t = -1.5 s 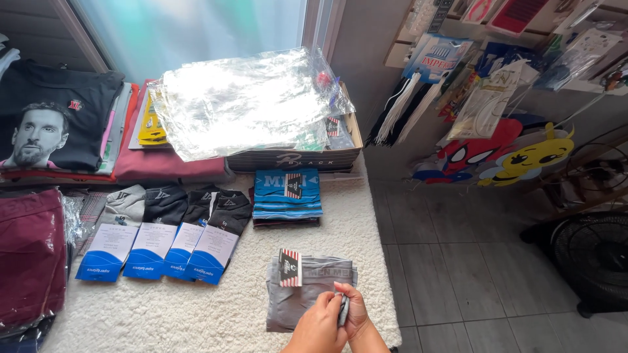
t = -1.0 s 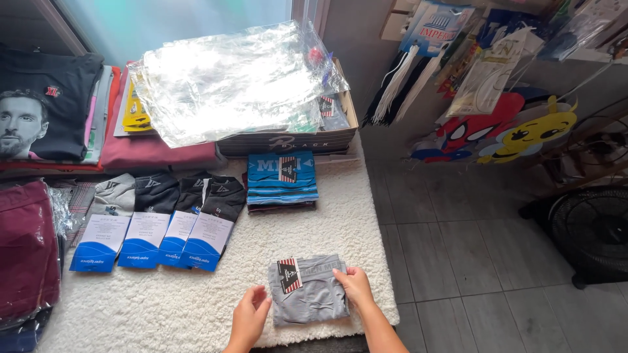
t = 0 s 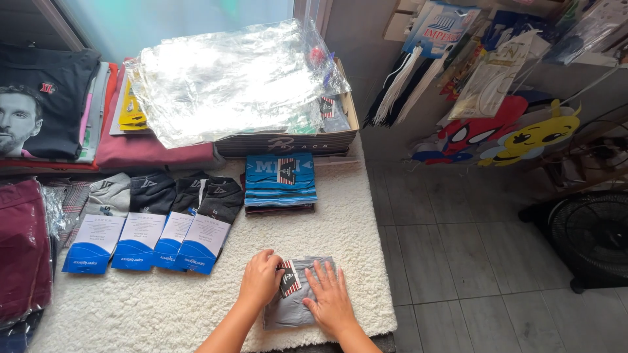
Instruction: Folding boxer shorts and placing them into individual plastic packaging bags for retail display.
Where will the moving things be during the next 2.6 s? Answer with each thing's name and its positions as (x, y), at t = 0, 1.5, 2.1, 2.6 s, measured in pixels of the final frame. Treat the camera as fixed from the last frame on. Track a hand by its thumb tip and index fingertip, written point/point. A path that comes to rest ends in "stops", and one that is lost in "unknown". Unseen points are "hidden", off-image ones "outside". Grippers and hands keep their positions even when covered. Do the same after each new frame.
gray boxer shorts: (300, 292) (292, 236) (279, 184) (280, 182)
left hand: (282, 272)/(279, 264) (266, 231)/(272, 225) (253, 180)/(254, 183) (243, 184)/(239, 181)
right hand: (303, 296)/(306, 268) (319, 222)/(314, 216) (309, 174)/(312, 173) (320, 185)/(328, 178)

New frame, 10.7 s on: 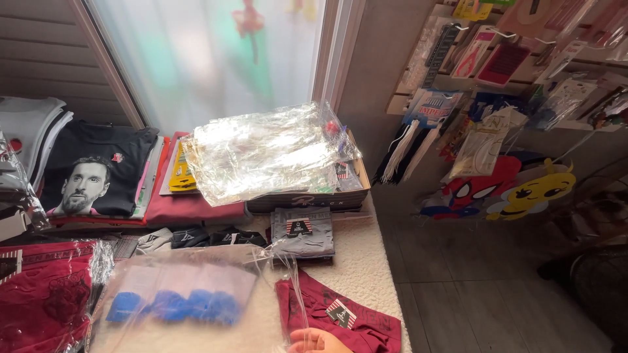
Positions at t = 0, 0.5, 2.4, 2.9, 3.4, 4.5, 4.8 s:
maroon boxer shorts: (336, 316) (336, 316) (309, 292) (331, 314) (313, 347) (304, 341) (303, 328)
clear plastic bag: (191, 304) hidden (272, 151) stops
right hand: (305, 341)/(300, 331) (357, 255)/(351, 258) (342, 307)/(351, 304) (324, 320)/(311, 293) (346, 342)/(352, 335) outside outside

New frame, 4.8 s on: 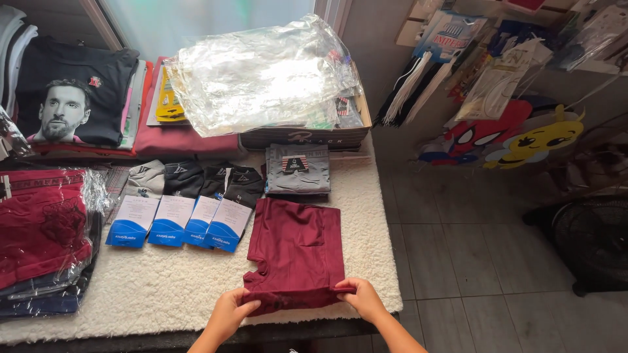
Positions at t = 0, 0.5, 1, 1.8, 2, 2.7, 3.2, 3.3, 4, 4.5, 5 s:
maroon boxer shorts: (295, 257) (298, 257) (297, 258) (298, 257) (298, 256) (299, 259) (298, 258) (298, 258) (298, 273) stops
left hand: (259, 303)/(257, 301) (251, 285)/(254, 291) (248, 286)/(244, 282) (269, 342)/(276, 302) (263, 338)/(267, 300) (269, 218)/(259, 211) (259, 215)/(263, 211) (259, 216)/(261, 213) (245, 267)/(252, 263) (305, 275)/(302, 240) (277, 268)/(281, 248)
right hand: (341, 296)/(335, 290) (344, 283)/(345, 279) (343, 282)/(343, 271) (313, 326)/(311, 291) (316, 324)/(316, 287) (335, 221)/(339, 218) (343, 221)/(344, 216) (343, 225)/(343, 221) (352, 260)/(344, 259) (301, 270)/(301, 241) (312, 273)/(310, 245)

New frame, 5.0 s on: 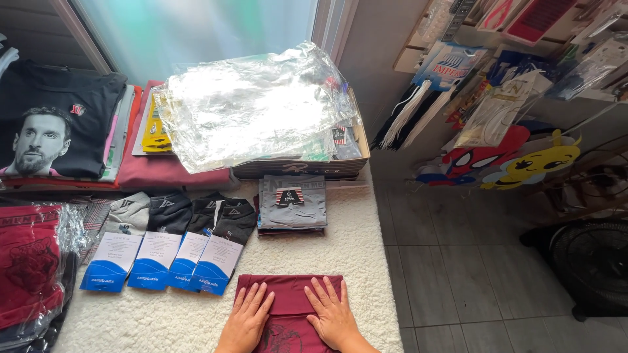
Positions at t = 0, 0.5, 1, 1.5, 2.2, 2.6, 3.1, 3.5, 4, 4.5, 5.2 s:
maroon boxer shorts: (290, 314) (286, 319) (291, 315) (291, 316) (290, 315) (290, 315) (290, 318) (289, 314) (285, 316) (313, 317) (323, 313)
left hand: (268, 313)/(272, 291) (236, 316)/(239, 309) (241, 320)/(236, 317) (237, 318)/(234, 319) (238, 301)/(234, 310) (238, 307)/(234, 317) (271, 302)/(283, 278) (279, 315)/(273, 282) (251, 320)/(234, 313) (299, 332)/(300, 303) (308, 325)/(307, 300)
right hand: (305, 317)/(304, 287) (306, 319)/(303, 319) (339, 319)/(342, 313) (342, 316)/(341, 315) (343, 297)/(345, 303) (344, 302)/(347, 307) (300, 306)/(295, 282) (297, 316)/(301, 283) (297, 314)/(302, 282) (291, 307)/(294, 304) (355, 306)/(360, 294)

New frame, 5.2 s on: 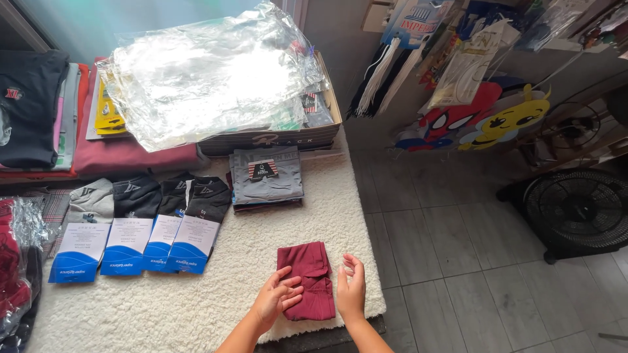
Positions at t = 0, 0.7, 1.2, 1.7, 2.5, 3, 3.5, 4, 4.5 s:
maroon boxer shorts: (306, 280) (304, 281) (302, 284) (303, 283) (306, 282) (283, 275) (282, 282) (278, 241) (269, 180)
left hand: (291, 293)/(290, 271) (292, 309)/(301, 289) (283, 329)/(284, 333) (295, 321)/(298, 262) (304, 293)/(302, 276) (281, 303)/(286, 294) (252, 284)/(240, 279) (251, 232)/(256, 223) (243, 167)/(246, 165)
right hand: (337, 271)/(341, 258) (302, 289)/(295, 270) (295, 295)/(294, 271) (290, 302)/(294, 273) (317, 270)/(312, 260) (321, 270)/(320, 265) (312, 268)/(311, 268) (302, 226)/(298, 219) (290, 165)/(289, 164)

